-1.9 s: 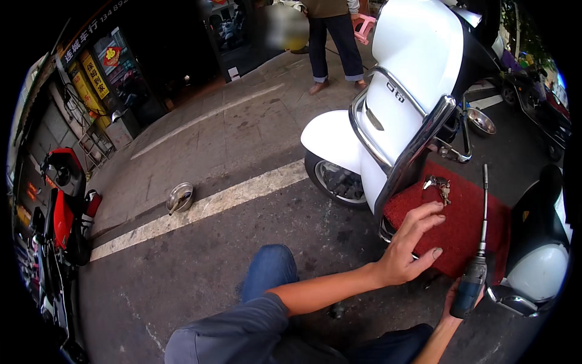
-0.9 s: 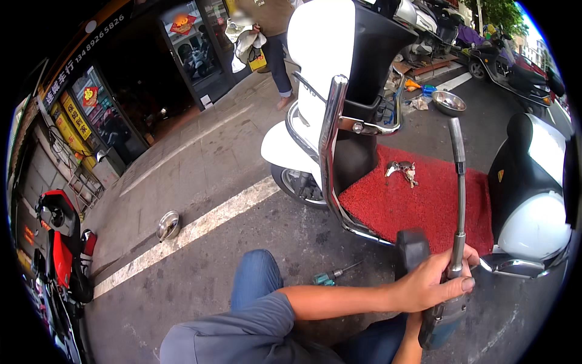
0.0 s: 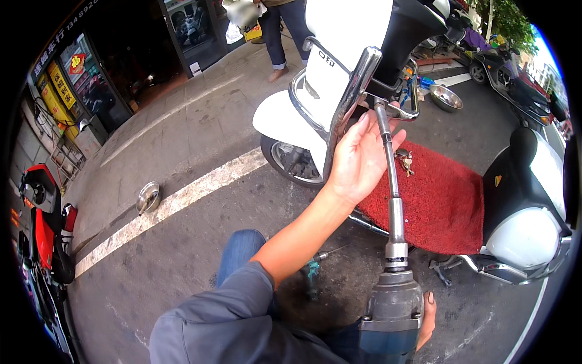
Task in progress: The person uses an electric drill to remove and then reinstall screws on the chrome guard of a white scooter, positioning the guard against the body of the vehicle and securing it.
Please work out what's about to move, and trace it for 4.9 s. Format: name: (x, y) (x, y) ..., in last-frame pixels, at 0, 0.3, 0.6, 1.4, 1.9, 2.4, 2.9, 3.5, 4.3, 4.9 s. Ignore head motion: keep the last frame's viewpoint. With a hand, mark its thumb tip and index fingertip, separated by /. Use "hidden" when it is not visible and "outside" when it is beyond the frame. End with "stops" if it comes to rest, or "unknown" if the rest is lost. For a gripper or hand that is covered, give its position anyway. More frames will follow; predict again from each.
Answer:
blue-gray impact wrench with long socket: (395, 305) (392, 308) (403, 309) (382, 308) (385, 307) (457, 295) (479, 274) (451, 212) stops
curved chrome crossbar: (415, 111) (415, 111) (415, 111) (415, 111) (415, 111) (415, 111) (415, 111) (415, 111) (429, 94) (424, 93)
left hand: (359, 112)/(381, 104) (378, 108)/(390, 103) (379, 106)/(392, 104) (377, 101)/(389, 100) (352, 100)/(365, 98) (367, 101)/(385, 104) (372, 99)/(395, 100) (363, 99)/(381, 124) (366, 100)/(387, 118) (358, 115)/(378, 132)
right hand: (398, 303)/(400, 289) (370, 318)/(405, 292) (371, 314)/(399, 294) (374, 316)/(411, 300) (403, 298)/(382, 287) (430, 323)/(433, 290) (473, 283)/(461, 266) (449, 201)/(442, 202) (401, 80)/(401, 91) (390, 84)/(394, 94)

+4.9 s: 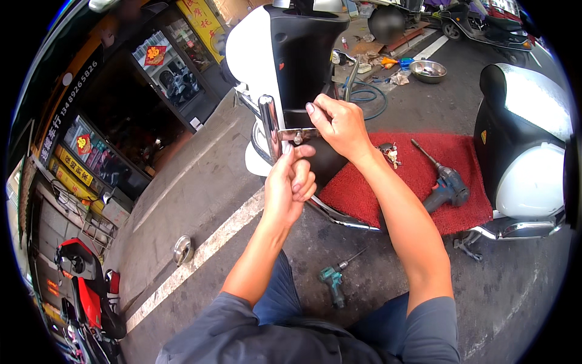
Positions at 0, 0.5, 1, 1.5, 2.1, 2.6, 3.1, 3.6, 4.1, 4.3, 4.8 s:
curved chrome crossbar: (348, 96) (346, 99) (344, 99) (341, 97) (325, 108) (338, 104) (347, 101) (347, 104) (361, 111) stops
left hand: (289, 146)/(312, 154) (269, 67)/(273, 71) (285, 68)/(283, 73) (289, 70)/(284, 75) (299, 78)/(295, 89) (307, 91)/(305, 95) (294, 85)/(300, 92) (270, 101)/(271, 113) (276, 259)/(277, 259) (286, 299)/(286, 296) (207, 237)/(227, 239)
right hand: (310, 107)/(321, 112) (303, 158)/(316, 130) (303, 150)/(306, 141) (304, 169)/(301, 158) (375, 132)/(383, 123) (329, 121)/(346, 135) (318, 119)/(332, 129) (296, 132)/(309, 140) (301, 238)/(310, 235) (291, 296)/(299, 295) (243, 296)/(257, 296)

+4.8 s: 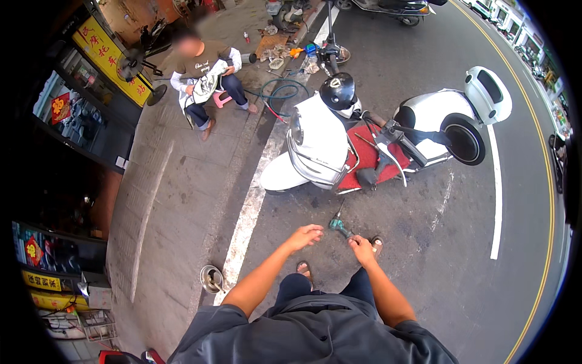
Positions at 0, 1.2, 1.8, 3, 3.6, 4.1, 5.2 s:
left hand: (315, 230)/(317, 226) (320, 94)/(322, 97) (318, 92)/(322, 93) (309, 93)/(315, 95) (311, 109)/(313, 121) (310, 112)/(310, 121) (304, 135)/(308, 137)
right hand: (348, 237)/(349, 236) (347, 149)/(347, 153) (347, 147)/(347, 151) (328, 133)/(340, 129) (319, 114)/(333, 117) (320, 117)/(332, 120) (317, 107)/(333, 118)

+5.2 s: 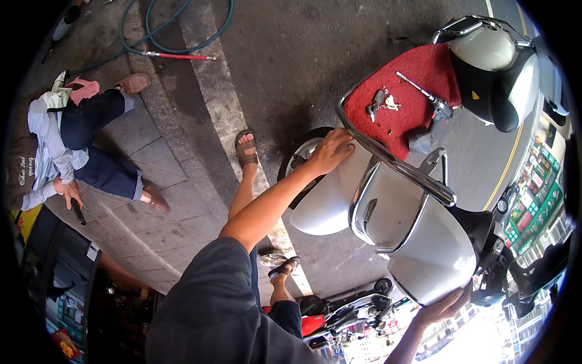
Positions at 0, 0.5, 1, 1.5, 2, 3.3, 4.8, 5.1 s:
left hand: (353, 149)/(354, 138) (349, 150)/(351, 141) (352, 161)/(356, 147) (217, 186)/(217, 187) (257, 262)/(251, 254) (382, 277)/(380, 275) (408, 198)/(404, 195) (400, 169)/(396, 165)
right hand: (463, 291)/(470, 279) (463, 286)/(470, 275) (456, 281)/(466, 273) (438, 285)/(452, 282) (390, 309)/(393, 306) (410, 276)/(407, 280) (400, 177)/(397, 172) (372, 165)/(368, 156)

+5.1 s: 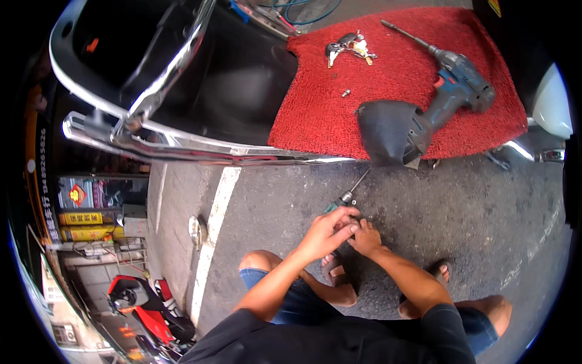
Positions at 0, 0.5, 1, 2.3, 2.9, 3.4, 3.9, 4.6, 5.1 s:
teal cordless drill: (338, 206) (348, 205) (345, 220) (369, 128) (372, 133) (371, 128) (374, 127) (374, 129) (372, 142)
left hand: (353, 226)/(354, 214) (343, 237)/(343, 223) (270, 188)/(269, 174) (278, 146)/(273, 147) (276, 147)/(271, 149) (278, 148)/(273, 147) (280, 144)/(272, 143) (281, 143)/(276, 143) (280, 147)/(271, 141)
right hand: (348, 239)/(354, 221) (346, 231)/(359, 208) (380, 227)/(360, 222) (352, 126)/(345, 130) (354, 132)/(346, 136) (355, 124)/(346, 131) (359, 122)/(350, 130) (361, 115)/(352, 128) (356, 137)/(349, 142)

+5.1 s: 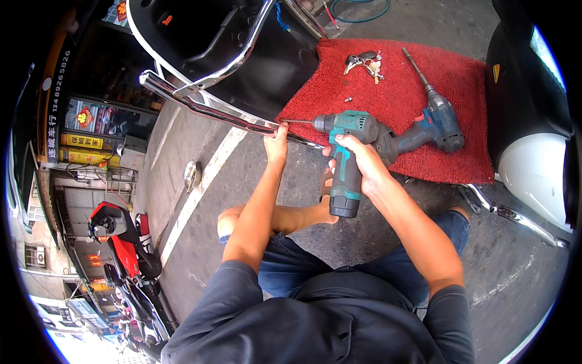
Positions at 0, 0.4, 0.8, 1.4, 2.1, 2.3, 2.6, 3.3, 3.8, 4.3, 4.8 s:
teal cordless drill: (348, 144) (349, 144) (349, 144) (347, 142) (298, 175) (288, 191) (304, 176) (340, 156) (344, 156) (348, 127) (351, 127)
left hand: (285, 123)/(280, 117) (284, 122)/(278, 117) (284, 122)/(277, 117) (282, 122)/(276, 116) (278, 121)/(277, 115) (274, 115)/(272, 107) (275, 116)/(274, 108) (273, 116)/(274, 108) (274, 115)/(274, 108) (274, 112)/(276, 106) (281, 113)/(280, 103)
right hand: (339, 136)/(335, 138) (339, 138)/(335, 138) (339, 138)/(334, 140) (338, 136)/(332, 139) (314, 191)/(312, 154) (306, 194)/(301, 168) (304, 200)/(316, 157) (329, 159)/(324, 151) (334, 157)/(328, 153) (335, 131)/(332, 133) (341, 130)/(336, 131)

